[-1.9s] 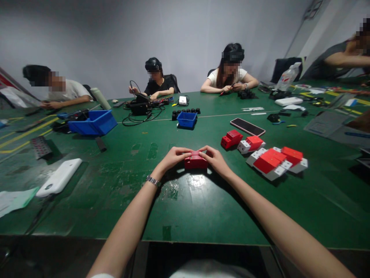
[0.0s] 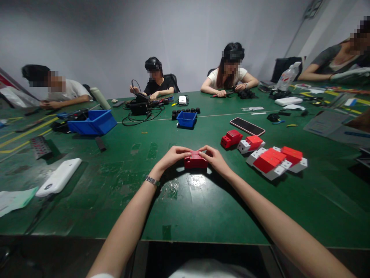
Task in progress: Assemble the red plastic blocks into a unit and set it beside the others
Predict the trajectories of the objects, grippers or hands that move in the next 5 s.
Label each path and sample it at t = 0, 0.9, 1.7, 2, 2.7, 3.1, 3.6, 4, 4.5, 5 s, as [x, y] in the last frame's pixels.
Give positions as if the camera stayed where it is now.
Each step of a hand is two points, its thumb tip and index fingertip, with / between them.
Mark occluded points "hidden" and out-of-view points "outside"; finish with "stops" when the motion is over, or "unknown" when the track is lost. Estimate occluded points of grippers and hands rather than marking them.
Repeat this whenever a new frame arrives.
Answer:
left hand: [192, 155]/[194, 153] [192, 155]/[194, 153] [192, 154]/[194, 153] [192, 154]/[194, 154] [191, 153]/[193, 155] [190, 152]/[192, 157] [190, 152]/[193, 151] [185, 147]/[187, 146] [180, 148]/[183, 149] [181, 148]/[183, 149]
right hand: [199, 153]/[198, 154] [199, 153]/[198, 154] [200, 152]/[199, 154] [200, 152]/[199, 154] [201, 151]/[198, 154] [209, 154]/[202, 151] [203, 168]/[200, 154] [203, 167]/[201, 158] [204, 166]/[203, 158] [205, 164]/[205, 156]

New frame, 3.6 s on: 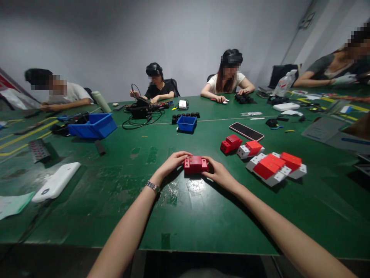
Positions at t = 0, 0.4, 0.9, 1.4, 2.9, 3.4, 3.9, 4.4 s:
red plastic block unit: [196, 165] [196, 166] [197, 165] [199, 163] [205, 162] [207, 162] [208, 162] [211, 160]
left hand: [190, 157]/[193, 156] [185, 152]/[187, 151] [180, 153]/[183, 154] [181, 153]/[184, 153] [189, 157]/[192, 157] stops
right hand: [203, 173]/[200, 159] [203, 173]/[201, 163] [204, 172]/[203, 163] [205, 170]/[205, 162] [198, 182]/[190, 169] [199, 180]/[194, 167] [200, 179]/[194, 166] [203, 177]/[197, 164]

